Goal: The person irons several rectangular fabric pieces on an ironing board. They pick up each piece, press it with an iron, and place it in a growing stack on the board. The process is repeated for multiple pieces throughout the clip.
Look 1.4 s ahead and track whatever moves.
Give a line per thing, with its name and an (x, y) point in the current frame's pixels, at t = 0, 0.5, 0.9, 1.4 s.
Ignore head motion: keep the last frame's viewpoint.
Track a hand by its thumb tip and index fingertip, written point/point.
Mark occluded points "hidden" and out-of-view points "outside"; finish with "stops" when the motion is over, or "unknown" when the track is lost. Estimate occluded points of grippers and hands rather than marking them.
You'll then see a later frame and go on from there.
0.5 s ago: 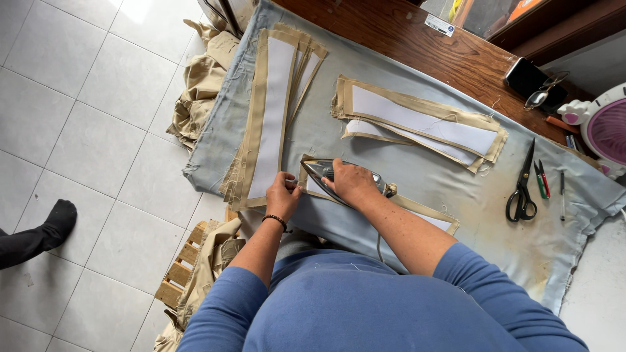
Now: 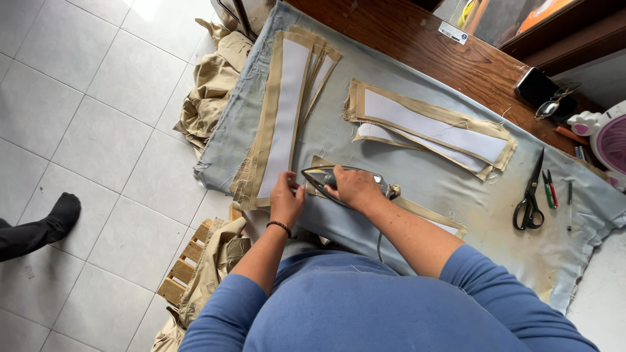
metal clothes iron: (348, 183) (343, 185) (342, 189) (386, 207)
left hand: (301, 187)/(294, 177) (282, 179)/(271, 165) (280, 186)/(269, 169) (319, 205)/(323, 186)
right hand: (326, 186)/(341, 182) (323, 189)/(336, 181) (323, 198)/(335, 189) (366, 209)/(382, 204)

